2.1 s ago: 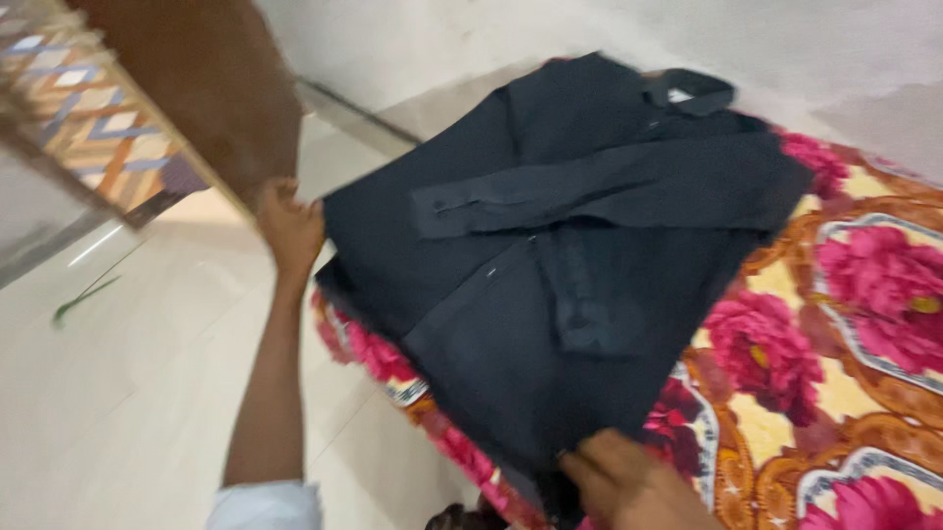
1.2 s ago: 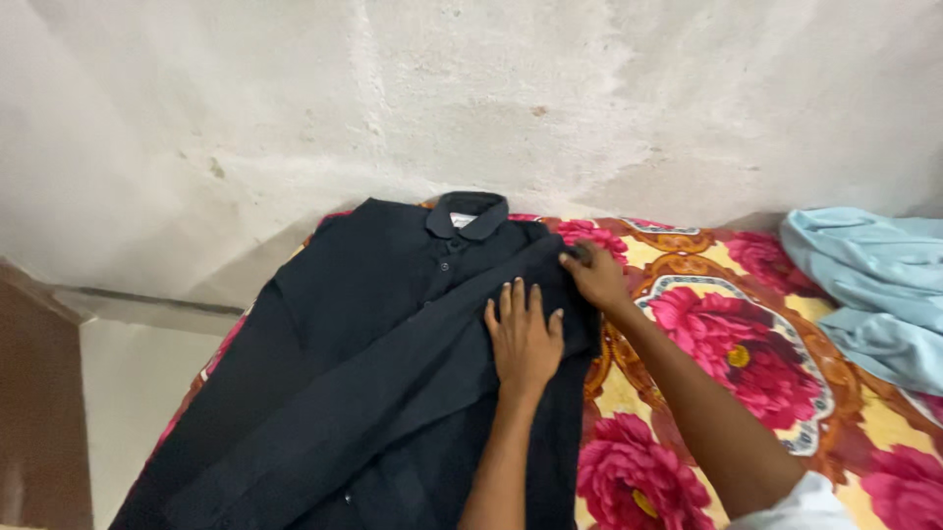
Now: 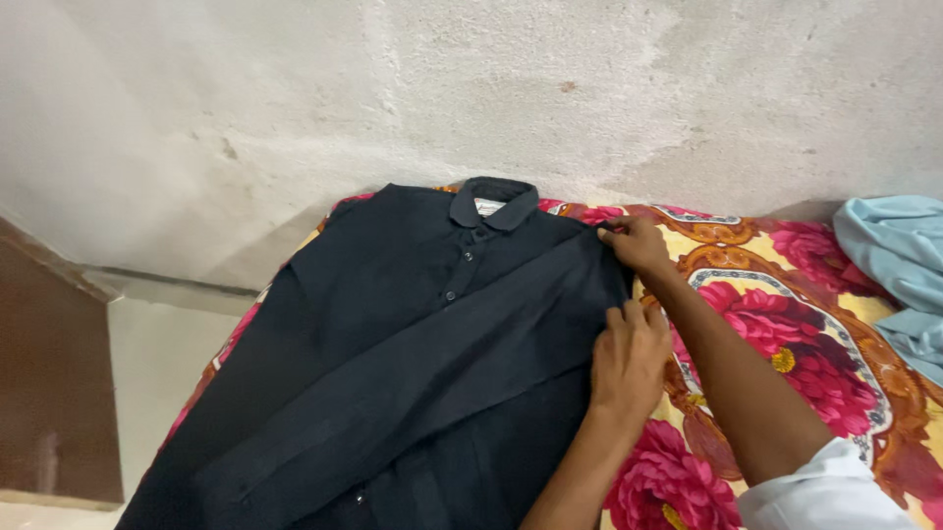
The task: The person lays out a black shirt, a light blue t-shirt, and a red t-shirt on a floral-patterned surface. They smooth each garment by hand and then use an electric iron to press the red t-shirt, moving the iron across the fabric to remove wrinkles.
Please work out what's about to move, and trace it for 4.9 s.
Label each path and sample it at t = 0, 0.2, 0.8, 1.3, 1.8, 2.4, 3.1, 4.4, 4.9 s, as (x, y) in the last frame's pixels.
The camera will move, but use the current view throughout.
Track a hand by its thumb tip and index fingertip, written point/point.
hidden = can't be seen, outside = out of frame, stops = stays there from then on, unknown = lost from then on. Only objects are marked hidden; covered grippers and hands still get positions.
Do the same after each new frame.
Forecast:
black button-up shirt: (401, 395) (400, 392) (386, 419) (393, 428) (403, 425) (397, 416) (408, 407) stops
light blue long-sleeved t-shirt: (902, 268) (902, 268) (902, 268) (902, 268) (902, 268) (902, 268) (902, 268) outside outside
left hand: (643, 340)/(644, 325) (646, 349)/(644, 334) (485, 366)/(491, 353) (297, 381)/(288, 374) (278, 403)/(268, 393) (243, 398)/(236, 381) (430, 401)/(412, 354) (771, 441)/(769, 393) outside/(805, 468)
right hand: (600, 234)/(609, 224) (596, 236)/(605, 222) (556, 367)/(546, 339) (450, 433)/(439, 417) (351, 492)/(326, 469) (344, 492)/(315, 474) (627, 384)/(634, 336) (788, 446)/(788, 428) (823, 487)/(856, 432)

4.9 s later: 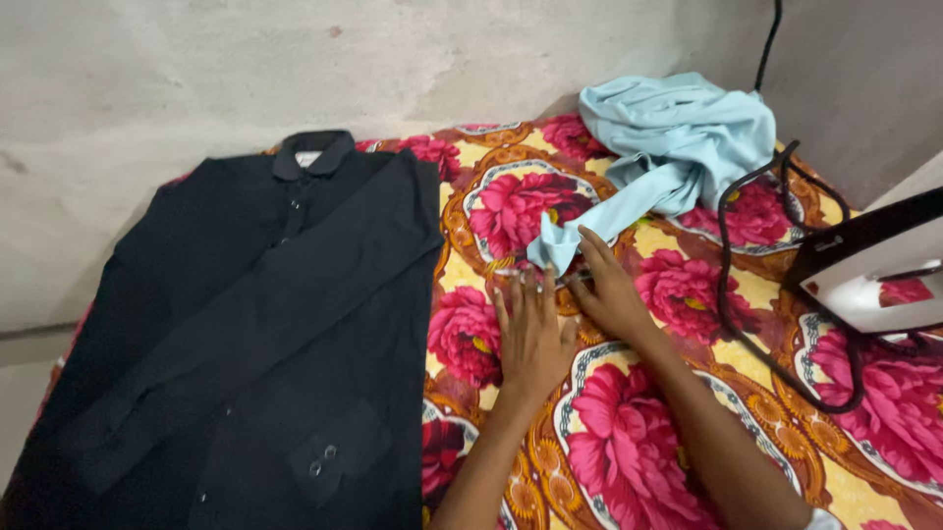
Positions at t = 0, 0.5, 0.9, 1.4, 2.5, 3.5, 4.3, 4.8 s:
light blue long-sleeved t-shirt: (678, 140) (678, 140) (678, 140) (673, 142) (645, 137) (575, 204) (493, 224) (514, 229)
left hand: (576, 315)/(546, 268) (647, 467)/(626, 404) (456, 273)/(436, 232) (456, 284)/(437, 249) (437, 266)/(439, 244) (462, 279)/(463, 238) (337, 212)/(399, 183) (410, 244)/(372, 191)
right hand: (569, 281)/(577, 236) (582, 342)/(579, 301) (583, 339)/(583, 301) (592, 274)/(594, 225) (572, 249)/(574, 211) (433, 305)/(414, 270) (503, 251)/(518, 214) (595, 205)/(603, 179)

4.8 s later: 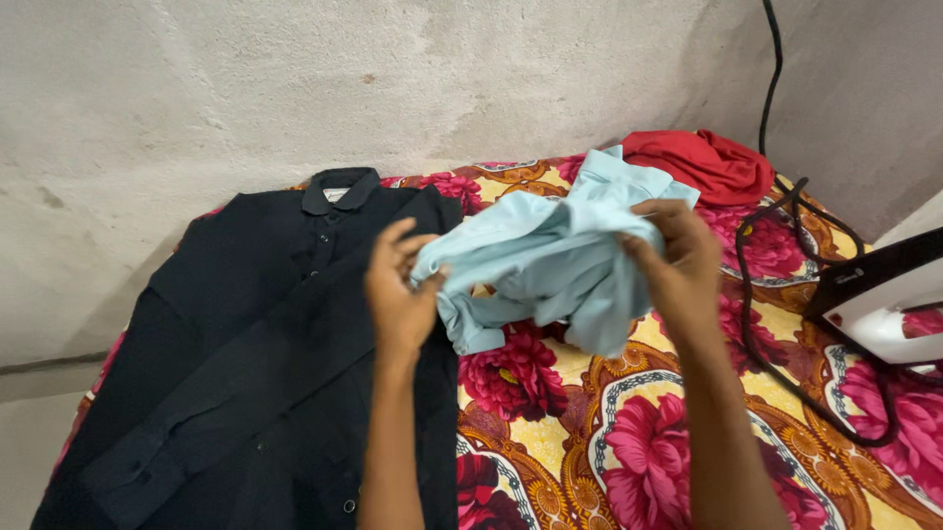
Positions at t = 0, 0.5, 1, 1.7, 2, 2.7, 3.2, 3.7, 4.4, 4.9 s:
light blue long-sleeved t-shirt: (548, 258) (549, 279) (573, 291) (532, 360) (511, 382) (521, 380) (512, 371) (511, 373) (522, 380) (506, 391)
left hand: (448, 271)/(414, 221) (337, 243)/(350, 237) (480, 284)/(533, 287) (390, 251)/(425, 231) (420, 256)/(452, 251) (459, 262)/(536, 256) (409, 247)/(448, 256) (485, 312)/(461, 230) (439, 264)/(450, 240) (503, 270)/(490, 255)
right hand: (626, 237)/(634, 212) (783, 206)/(775, 194) (592, 247)/(565, 245) (542, 403)/(527, 403) (536, 399)/(518, 390) (552, 295)/(555, 226) (591, 254)/(618, 193) (600, 310)/(619, 201) (648, 241)/(641, 244) (548, 303)/(542, 251)

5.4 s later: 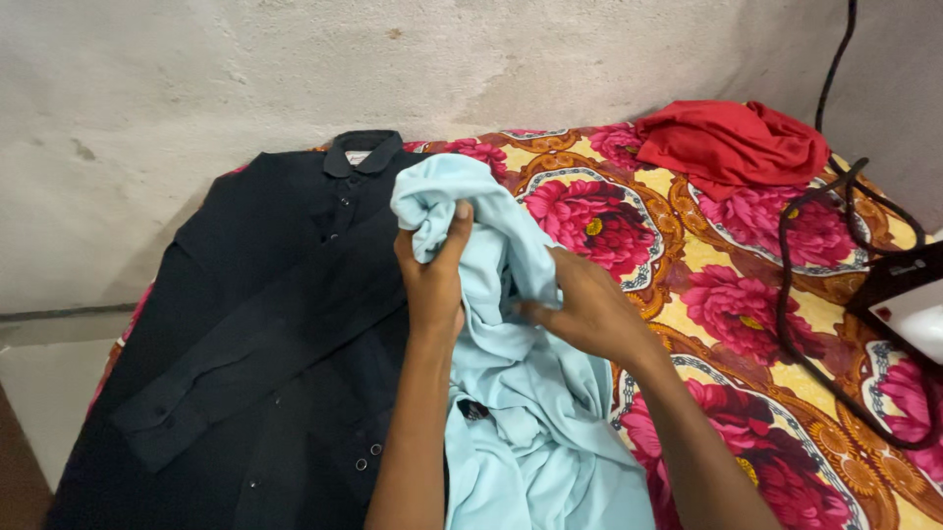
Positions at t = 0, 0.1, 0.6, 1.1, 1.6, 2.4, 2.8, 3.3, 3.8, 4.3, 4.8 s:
light blue long-sleeved t-shirt: (513, 361) (514, 361) (555, 341) (570, 338) (667, 303) (780, 317) (648, 297) (634, 316) (574, 259) (574, 275) (577, 307)
left hand: (467, 209)/(452, 195) (454, 207)/(438, 191) (477, 219)/(472, 205) (584, 277)/(542, 191) (621, 406)/(632, 307) outside/(733, 450) (599, 453)/(572, 423) (557, 244)/(562, 223) (484, 109)/(457, 65) (576, 313)/(589, 290) (561, 343)/(568, 336)
right hand: (521, 308)/(529, 264) (543, 290)/(544, 262) (661, 237)/(650, 191) (611, 246)/(606, 232) (756, 194)/(769, 167) (909, 192)/(932, 154) (691, 215)/(699, 187) (686, 242)/(692, 213) (726, 92)/(721, 101) (621, 305)/(605, 271) (616, 336)/(592, 315)

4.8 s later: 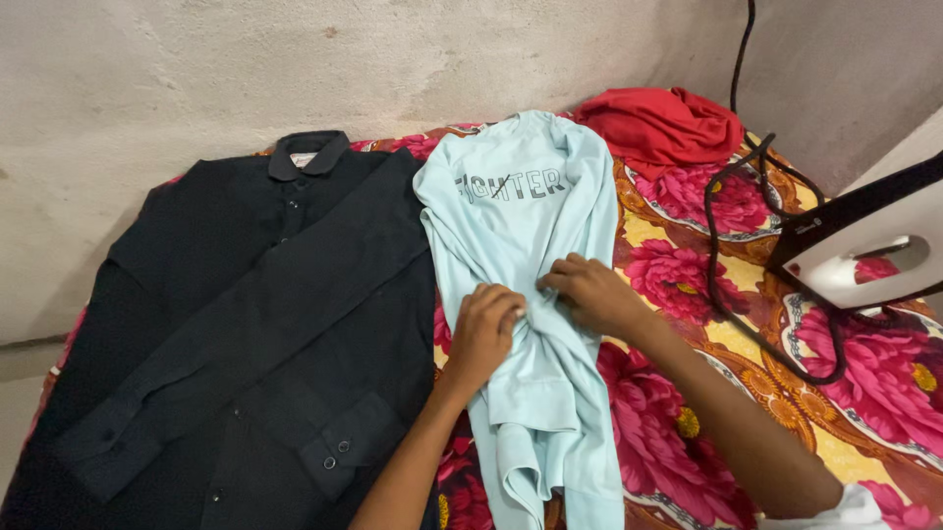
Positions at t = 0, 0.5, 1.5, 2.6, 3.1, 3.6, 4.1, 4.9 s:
left hand: (515, 314)/(521, 307) (504, 319)/(539, 277) (519, 312)/(533, 298) (489, 305)/(499, 281) (423, 281)/(441, 266) (460, 273)/(475, 275) (496, 296)/(481, 283) (571, 322)/(583, 288)
right hand: (566, 303)/(543, 286) (561, 309)/(551, 271) (576, 303)/(562, 288) (616, 290)/(612, 263) (579, 292)/(592, 254) (607, 278)/(624, 264) (614, 282)/(629, 268) (564, 304)/(565, 276)

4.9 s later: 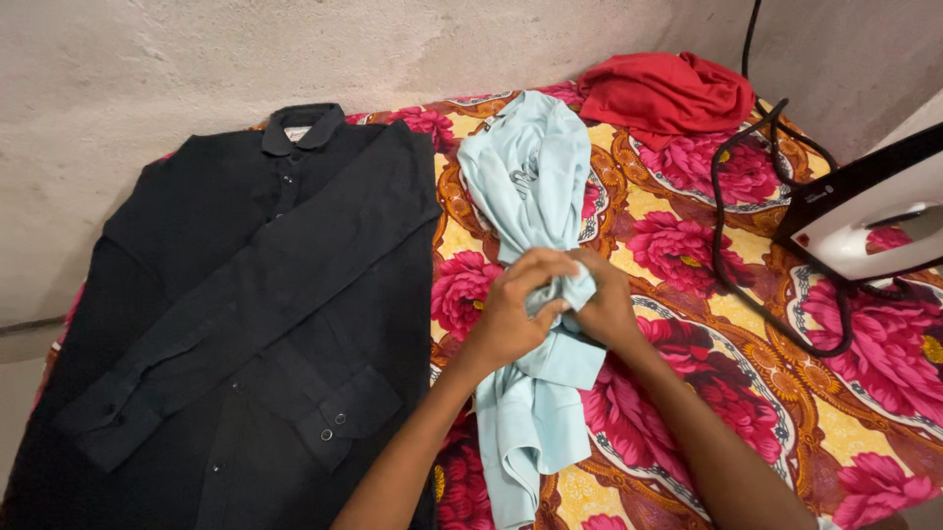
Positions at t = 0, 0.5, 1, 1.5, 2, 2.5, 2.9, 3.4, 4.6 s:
light blue long-sleeved t-shirt: (538, 258) (553, 197) outside (581, 14) (604, 37) (602, 80) stops
red t-shirt: (666, 93) (666, 93) (683, 81) (677, 1) outside (550, 181) (459, 215) (408, 248) (544, 260)
left hand: (563, 306)/(576, 271) (531, 170)/(553, 141) (559, 21)/(561, 9) (565, 106)/(558, 69) (592, 118)/(572, 90) (485, 210)/(472, 175) (316, 245)/(311, 191) (328, 205)/(324, 144) (533, 153)/(519, 110)
right hand: (559, 288)/(560, 260) (571, 238)/(564, 178) (625, 119)/(643, 57) outside outside (589, 58)/(617, 26) (638, 24)/(635, 41) (623, 112)/(628, 126) (592, 142)/(554, 90)

